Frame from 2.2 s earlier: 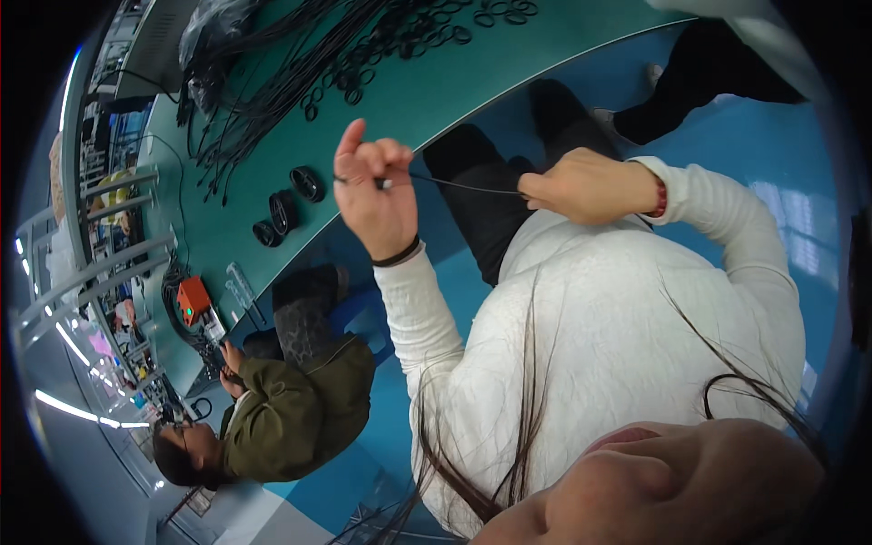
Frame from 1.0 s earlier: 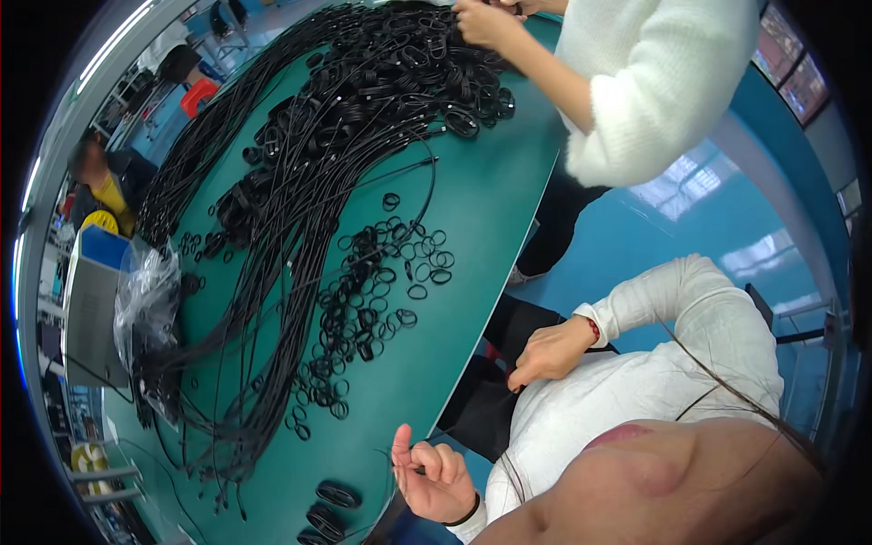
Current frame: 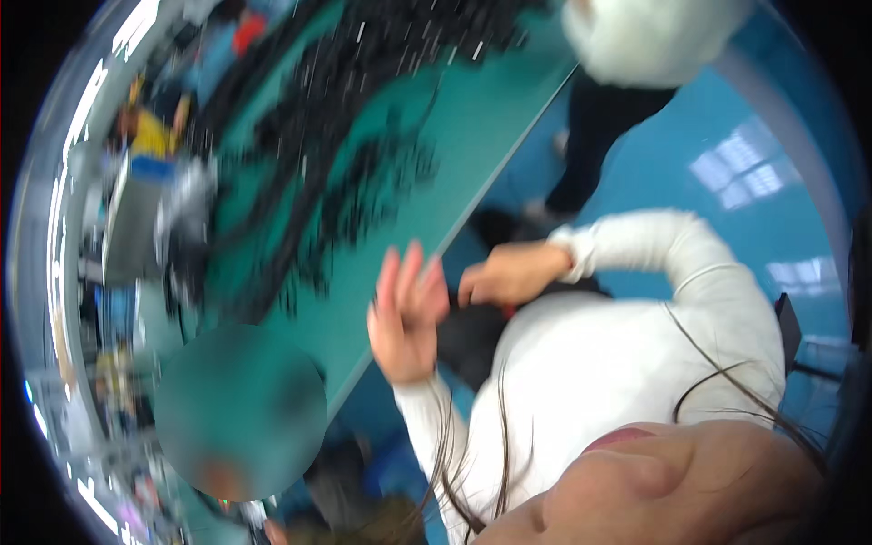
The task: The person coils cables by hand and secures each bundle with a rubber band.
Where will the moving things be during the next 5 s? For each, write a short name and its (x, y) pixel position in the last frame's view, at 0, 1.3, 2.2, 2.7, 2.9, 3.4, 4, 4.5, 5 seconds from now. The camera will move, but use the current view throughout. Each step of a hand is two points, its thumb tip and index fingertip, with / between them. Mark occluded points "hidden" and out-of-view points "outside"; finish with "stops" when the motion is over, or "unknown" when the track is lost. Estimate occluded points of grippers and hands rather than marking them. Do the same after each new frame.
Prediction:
black cable: (450, 300) (454, 305) (440, 301) (400, 304) (430, 291) (443, 286) (435, 271) (441, 292) (411, 292)
left hand: (373, 301)/(391, 254) (460, 306)/(466, 271) (456, 303)/(456, 269) (398, 296)/(389, 265) (441, 290)/(433, 268) (447, 290)/(465, 287) (448, 284)/(452, 282) (457, 309)/(465, 299) (428, 299)/(438, 301)
right hand: (484, 302)/(475, 303) (454, 277)/(454, 267) (441, 266)/(443, 259) (510, 301)/(501, 293) (468, 287)/(466, 273) (425, 256)/(408, 288) (419, 282)/(426, 288) (425, 304)/(422, 305) (402, 176)/(395, 167)

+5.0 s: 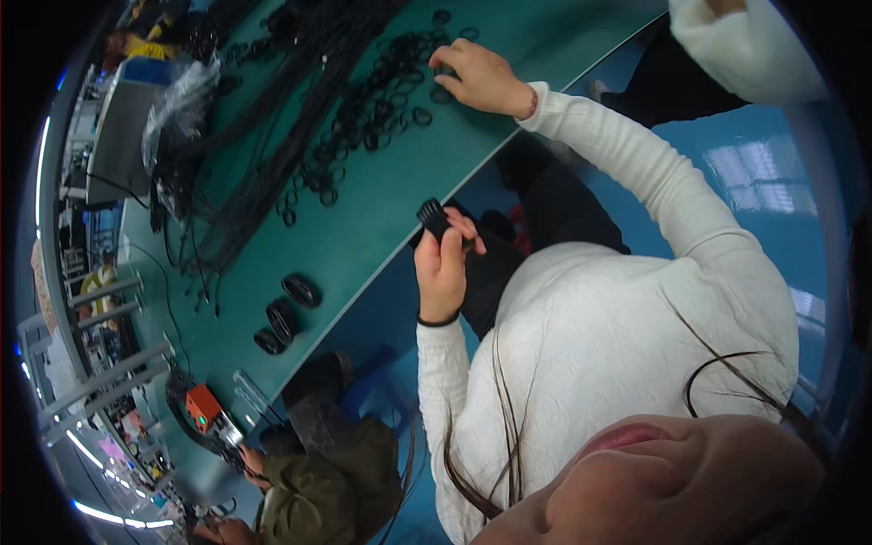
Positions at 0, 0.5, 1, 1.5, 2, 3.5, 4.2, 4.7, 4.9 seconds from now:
black cable: (436, 221) (364, 186) (381, 186) (388, 191) (393, 195) (408, 193) (470, 196) (467, 184) (461, 187)
black rubber band: hidden hidden (423, 184) (434, 180) (431, 196) (426, 196) (469, 195) (467, 184) (461, 187)
left hand: (455, 231)/(466, 234) (381, 182)/(396, 181) (390, 185)/(407, 191) (397, 193)/(414, 197) (407, 190)/(419, 198) (411, 211)/(433, 197) (464, 204)/(478, 198) (461, 198)/(481, 184) (457, 201)/(475, 185)
right hand: (437, 90)/(430, 79) (404, 169)/(401, 164) (430, 188)/(427, 186) (441, 179)/(434, 175) (439, 199)/(431, 192) (477, 152)/(465, 153) (472, 174)/(455, 177) (468, 171)/(450, 170) (462, 172)/(446, 168)

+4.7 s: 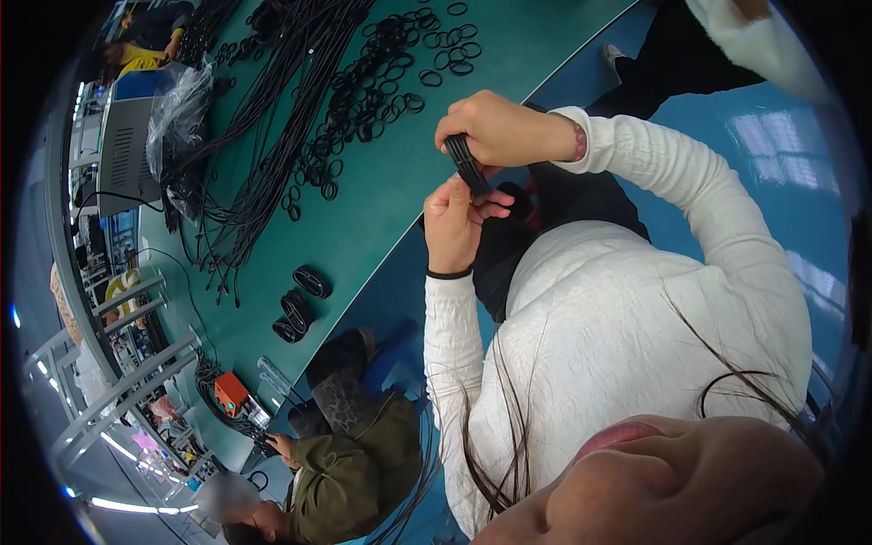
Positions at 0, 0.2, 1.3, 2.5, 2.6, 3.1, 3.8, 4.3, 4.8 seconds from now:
black cable: hidden hidden hidden (48, 260) hidden (240, 297) (477, 222) (423, 219) (474, 231)
left hand: (460, 181)/(482, 164) (456, 184)/(476, 165) (412, 507)/(274, 383) (102, 241)/(108, 226) (103, 258)/(109, 243) (335, 366)/(357, 356) (452, 250)/(487, 253) (382, 258)/(408, 230) (466, 246)/(501, 205)
right hand: (467, 150)/(449, 150) (462, 152)/(445, 148) (358, 63)/(361, 62) unknown

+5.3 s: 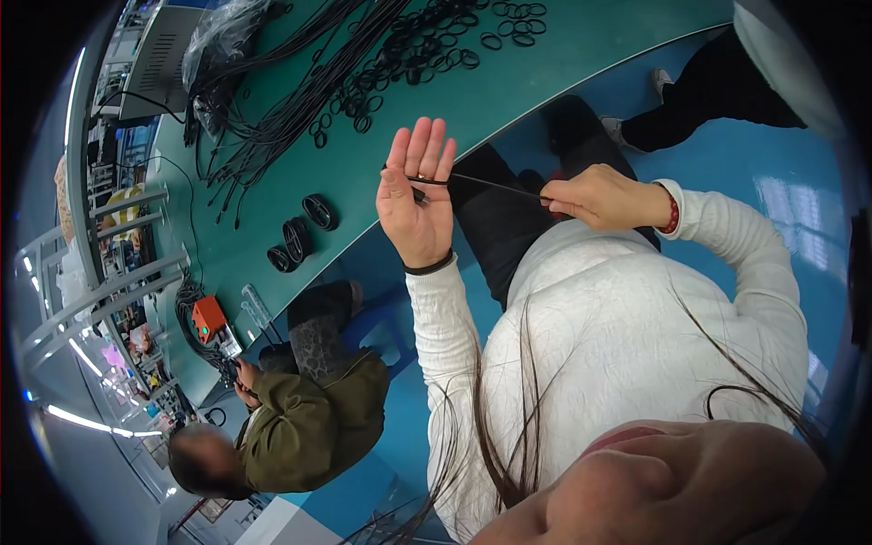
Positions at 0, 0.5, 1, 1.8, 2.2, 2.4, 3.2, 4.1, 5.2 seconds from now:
black cable: (443, 180) (504, 204) (456, 178) (464, 177) (453, 199) (452, 179) (517, 159) (507, 150) (501, 150)
left hand: (380, 170)/(406, 127) (500, 213)/(527, 174) (467, 177)/(468, 142) (471, 177)/(470, 140) (446, 193)/(464, 152) (448, 170)/(453, 134) (533, 180)/(541, 171) (527, 171)/(519, 148) (510, 176)/(526, 154)
right hand: (555, 212)/(558, 207) (510, 150)/(508, 150) (569, 222)/(562, 210) (565, 211)/(572, 200) (528, 170)/(525, 168) (566, 219)/(566, 210) (497, 170)/(484, 181) (484, 178)/(471, 173) (477, 159)/(475, 157)

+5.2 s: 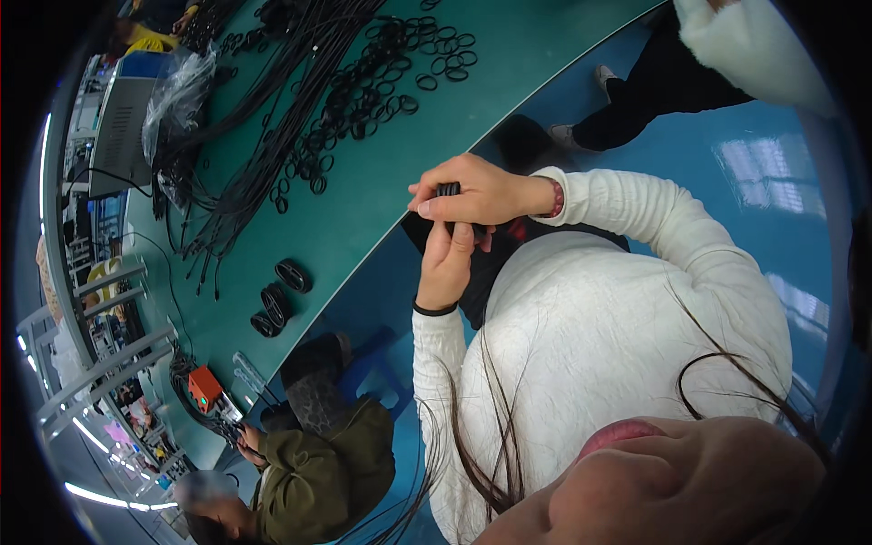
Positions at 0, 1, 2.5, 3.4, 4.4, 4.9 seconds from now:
black cable: (448, 195) (417, 179) (428, 202) (410, 196) (395, 220) (417, 211)
black rubber band: hidden hidden (460, 209) hidden (424, 195) (446, 217)
left hand: (461, 219)/(474, 193) (427, 190)/(438, 189) (446, 204)/(449, 200) (451, 219)/(464, 209) (420, 222)/(427, 215) (439, 214)/(444, 214)
right hand: (427, 209)/(426, 205) (465, 64)/(473, 62) (473, 217)/(477, 208) (407, 187)/(407, 192) (435, 200)/(434, 197) (454, 214)/(468, 210)

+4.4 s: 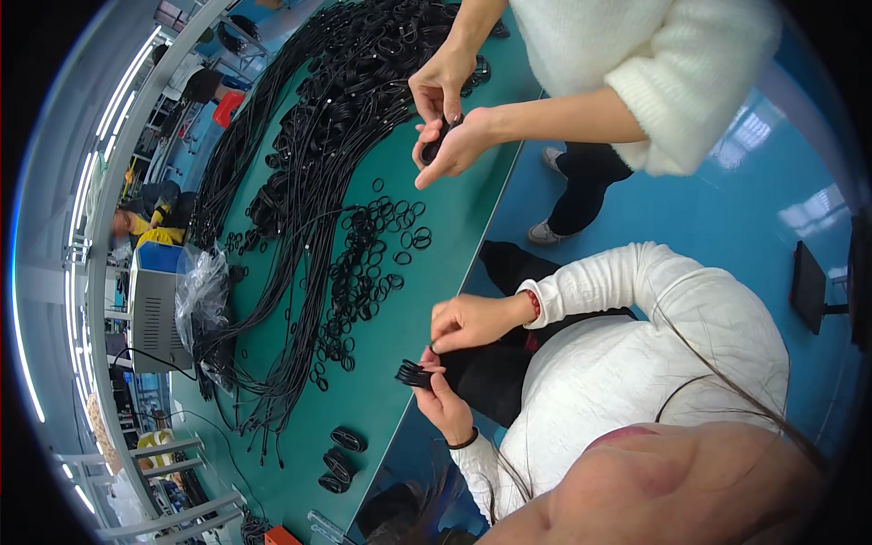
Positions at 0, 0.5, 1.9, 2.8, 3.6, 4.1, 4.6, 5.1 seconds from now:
black cable: (417, 375) (431, 363) (421, 360) (456, 338) (460, 331) (458, 332) (452, 327) (361, 145)
black rubber band: (432, 349) (455, 360) (431, 361) (453, 336) (458, 330) (458, 331) (452, 327) hidden
left hand: (437, 371)/(441, 363) (449, 360)/(454, 357) (431, 377)/(446, 369) (457, 357)/(466, 336) (466, 341)/(475, 335) (459, 343)/(450, 335) (457, 338)/(448, 333) (421, 342)/(418, 329)
right hand: (440, 350)/(440, 348) (460, 356)/(471, 348) (447, 298)/(436, 299) (449, 317)/(434, 327) (451, 316)/(434, 321) (452, 314)/(434, 319) (451, 311)/(434, 314) (379, 131)/(375, 137)

